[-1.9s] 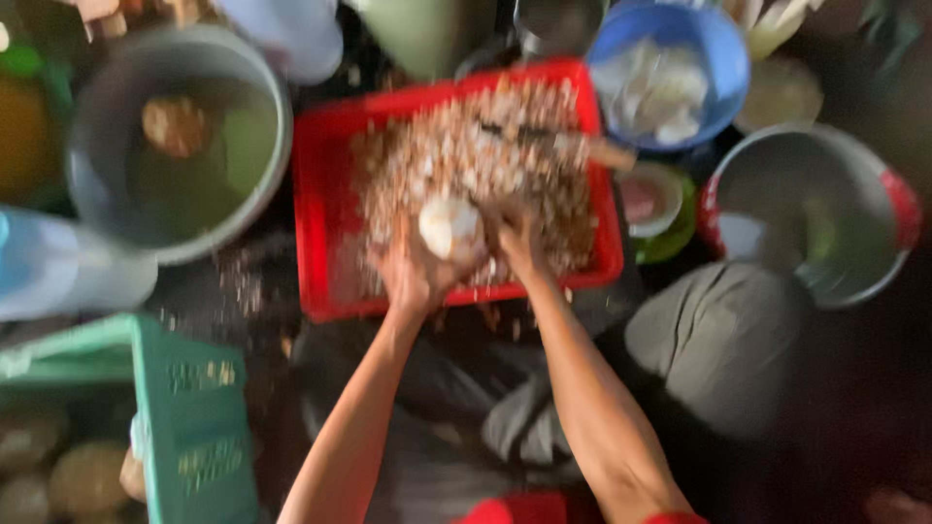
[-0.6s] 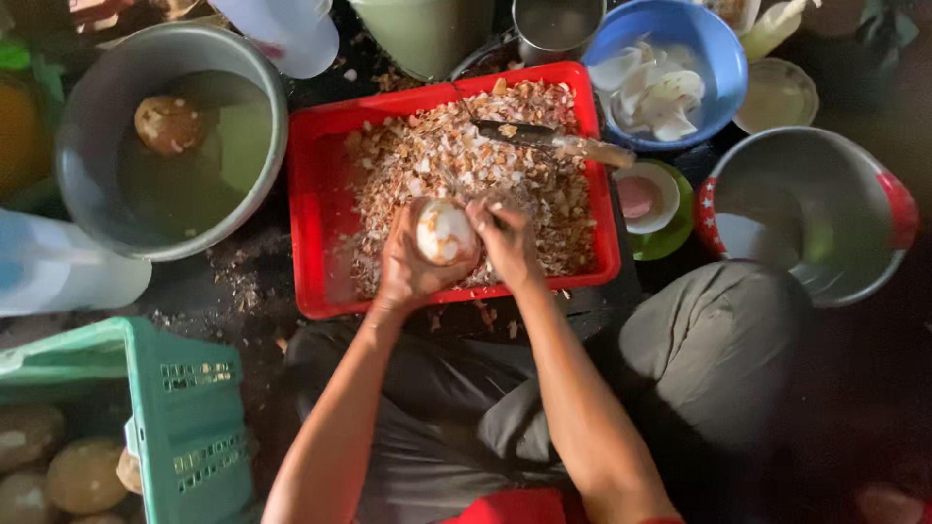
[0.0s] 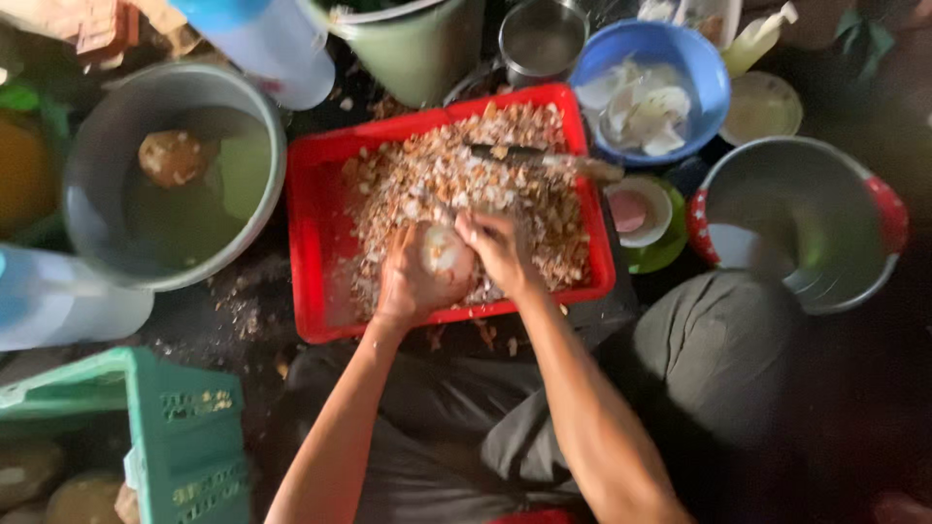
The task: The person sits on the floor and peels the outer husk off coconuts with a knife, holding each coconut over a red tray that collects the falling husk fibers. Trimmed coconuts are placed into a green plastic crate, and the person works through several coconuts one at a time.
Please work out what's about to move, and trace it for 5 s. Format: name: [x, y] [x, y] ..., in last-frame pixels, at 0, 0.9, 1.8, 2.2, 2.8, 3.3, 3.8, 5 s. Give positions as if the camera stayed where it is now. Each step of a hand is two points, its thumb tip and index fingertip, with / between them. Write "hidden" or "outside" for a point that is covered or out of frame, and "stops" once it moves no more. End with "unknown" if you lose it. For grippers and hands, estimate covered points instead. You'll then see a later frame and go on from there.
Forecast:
white peeled coconut: [446, 258] [445, 276] [455, 256] [440, 268] [449, 261] [435, 281] [449, 271] [450, 268]
black-handled metal peeler: [450, 215] [430, 258] [485, 241] [429, 259] [468, 230] [414, 281] [475, 230] [470, 246]
left hand: [464, 266]/[434, 226] [471, 292]/[429, 233] [484, 270]/[430, 208] [474, 290]/[436, 240] [478, 276]/[426, 258] [469, 283]/[438, 252] [480, 287]/[436, 237] [480, 280]/[448, 244]
right hand: [453, 231]/[453, 228] [463, 262]/[462, 256] [472, 252]/[471, 249] [457, 265]/[456, 256] [468, 248]/[467, 247] [422, 268]/[426, 259] [479, 237]/[479, 240] [468, 249]/[465, 252]

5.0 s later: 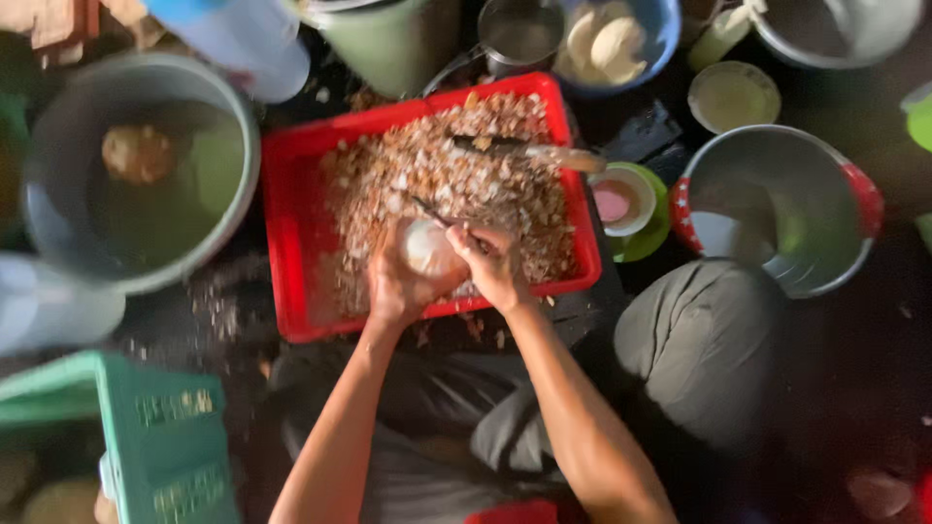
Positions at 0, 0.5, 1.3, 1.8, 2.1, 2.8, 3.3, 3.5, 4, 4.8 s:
white peeled coconut: [433, 250] [440, 238] [431, 244] [438, 241] [429, 244] [427, 241] [431, 246] [418, 235] [416, 246] [428, 235]
black-handled metal peeler: [453, 227] [484, 200] [451, 211] [451, 218] [461, 241] [451, 212] [478, 198] [484, 186] [479, 190] [471, 197]
left hand: [464, 262]/[430, 225] [467, 263]/[420, 192] [460, 252]/[417, 215] [460, 252]/[414, 204] [453, 248]/[406, 200] [453, 252]/[406, 208] [449, 260]/[422, 199] [447, 256]/[405, 205] [445, 251]/[408, 210] [441, 277]/[405, 195]
right hand: [451, 231]/[448, 234] [491, 205]/[482, 205] [448, 220]/[447, 228] [448, 223]/[457, 238] [461, 227]/[454, 229] [452, 224]/[448, 218] [484, 215]/[480, 210] [490, 200]/[484, 195] [429, 216]/[427, 211] [479, 216]/[470, 220]

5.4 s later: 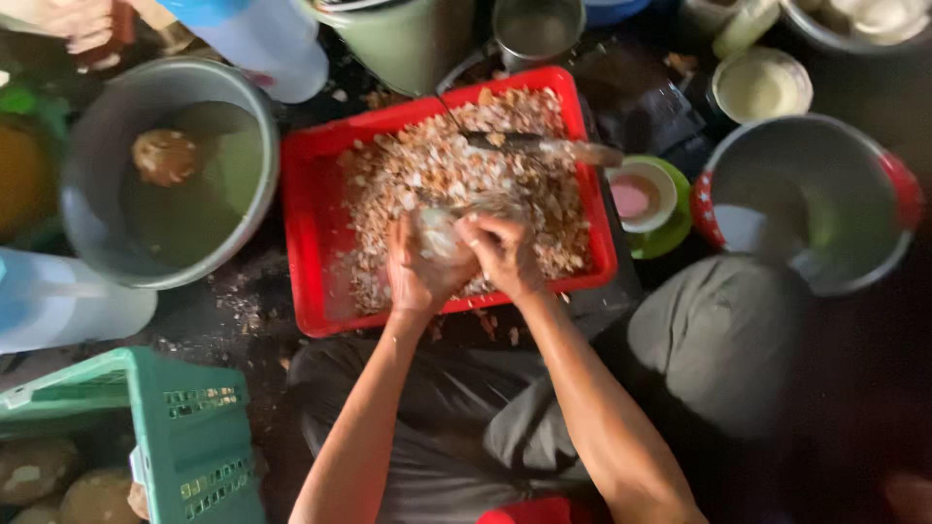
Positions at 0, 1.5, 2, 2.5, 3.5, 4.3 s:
white peeled coconut: [444, 239] [447, 242] [439, 241] [441, 237] [429, 251] [418, 233]
black-handled metal peeler: [459, 213] [470, 220] [495, 204] [486, 212] hidden [395, 186]
left hand: [474, 253]/[423, 217] [474, 259]/[427, 205] [462, 258]/[413, 204] [457, 266]/[423, 203] [445, 257]/[418, 207] [441, 241]/[413, 207]
right hand: [452, 229]/[454, 227] [481, 223]/[473, 233] [496, 205]/[487, 202] [463, 212]/[457, 215] [470, 221]/[462, 215] [395, 206]/[405, 202]

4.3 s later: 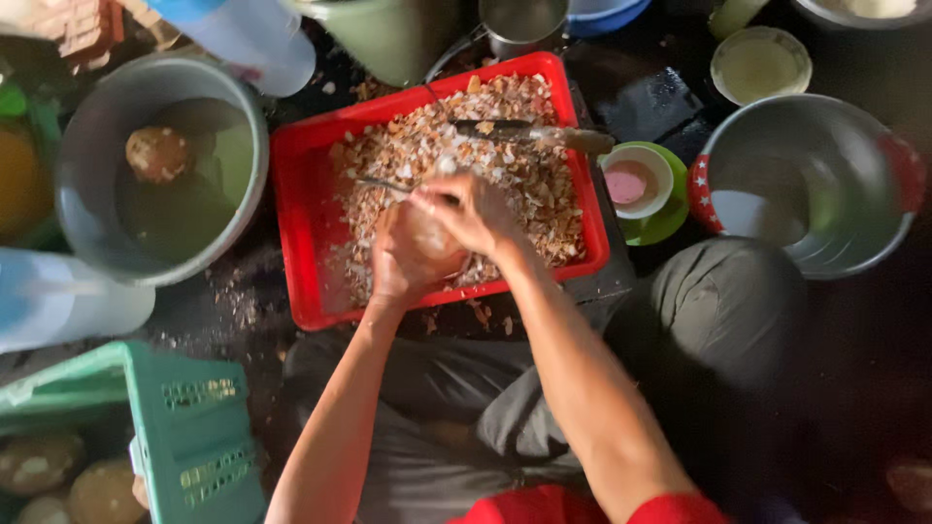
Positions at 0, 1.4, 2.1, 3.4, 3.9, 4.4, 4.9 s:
white peeled coconut: [431, 237] [444, 221] [449, 231] [406, 217] [437, 223] [439, 226] [444, 225]
black-handled metal peeler: [408, 189] hidden [504, 173] [510, 208] [508, 211] [503, 206] [500, 191]
large wooden-handled knife: [530, 132] [530, 132] [530, 132] [527, 109] [533, 121] stops
left hand: [455, 245]/[426, 209] [468, 245]/[424, 193] [459, 267]/[440, 197] [354, 210]/[390, 184] [474, 240]/[417, 188] [462, 258]/[432, 190] [470, 249]/[424, 190]
right hand: [409, 210]/[418, 205] [466, 218]/[462, 216] [519, 187]/[513, 183] [565, 127]/[564, 96] [532, 226]/[542, 208] [554, 228]/[543, 202] [503, 214]/[506, 189]

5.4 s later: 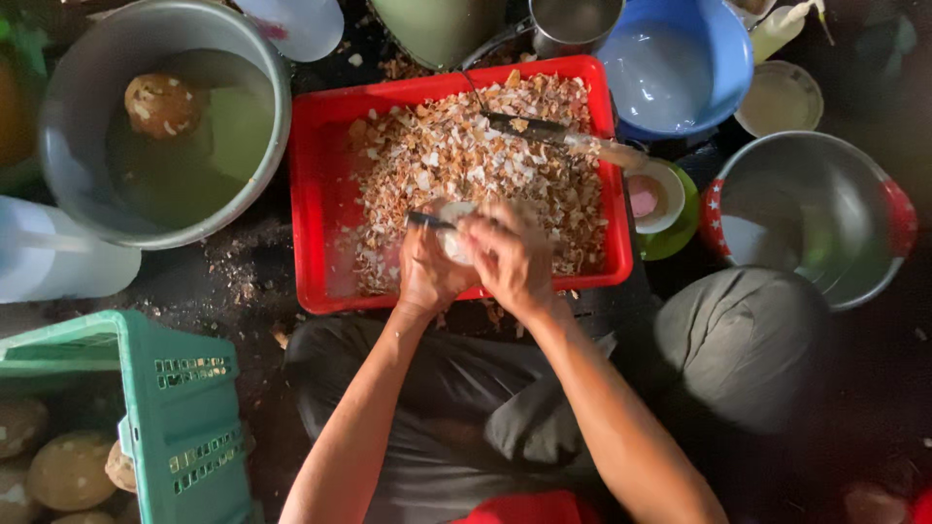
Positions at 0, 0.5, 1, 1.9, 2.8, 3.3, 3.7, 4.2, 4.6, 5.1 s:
white peeled coconut: [457, 234] [460, 244] [459, 239] [410, 212] [127, 174] outside outside outside outside outside
black-handled metal peeler: [449, 226] [452, 223] [503, 238] [520, 222] stops
large wooden-handled knife: [565, 137] [565, 137] [565, 137] [559, 131] [256, 184] [1, 262] outside outside outside outside
left hand: [496, 257]/[456, 203] [493, 254]/[453, 207] [483, 269]/[434, 219] [356, 205]/[392, 178] [8, 183]/[79, 129] outside outside outside outside outside
right hand: [468, 225]/[474, 223] [482, 223]/[475, 220] [490, 236]/[484, 244] [586, 152]/[581, 122] [329, 230]/[343, 225] [104, 274]/[117, 256] [35, 280]/[38, 252] outside/[27, 241] [10, 250]/[17, 220] outside

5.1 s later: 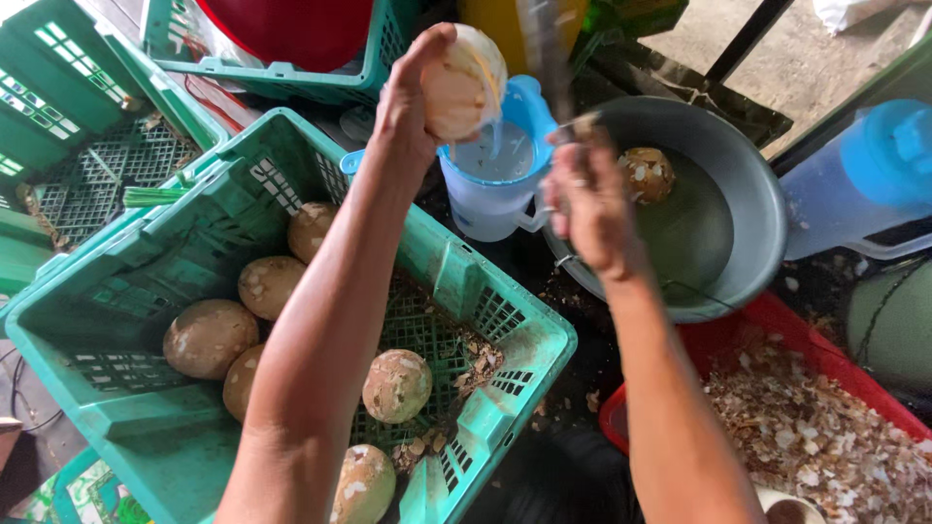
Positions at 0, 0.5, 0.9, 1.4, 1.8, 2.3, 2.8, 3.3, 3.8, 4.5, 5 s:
white peeled coconut: [462, 82] [472, 76] [480, 62] [495, 51] [637, 189] [769, 489] [743, 473] [759, 515] outside [742, 502] [733, 505]
large wooden-handled knife: [556, 87] [759, 385] [766, 486] [741, 509] outside outside outside outside outside outside outside
left hand: [442, 38]/[451, 40] [499, 73]/[455, 19] [499, 82]/[485, 14] [503, 87]/outside [588, 161]/[612, 117] [728, 457]/[778, 455] [725, 432]/[740, 426] outside/[730, 464] outside/[745, 486] [725, 481]/[728, 456] [723, 481]/[720, 456]
right hand: [567, 143]/[547, 140] [753, 451]/[723, 419] [758, 497]/[744, 489] [741, 516]/[728, 501] outside outside outside outside outside outside outside

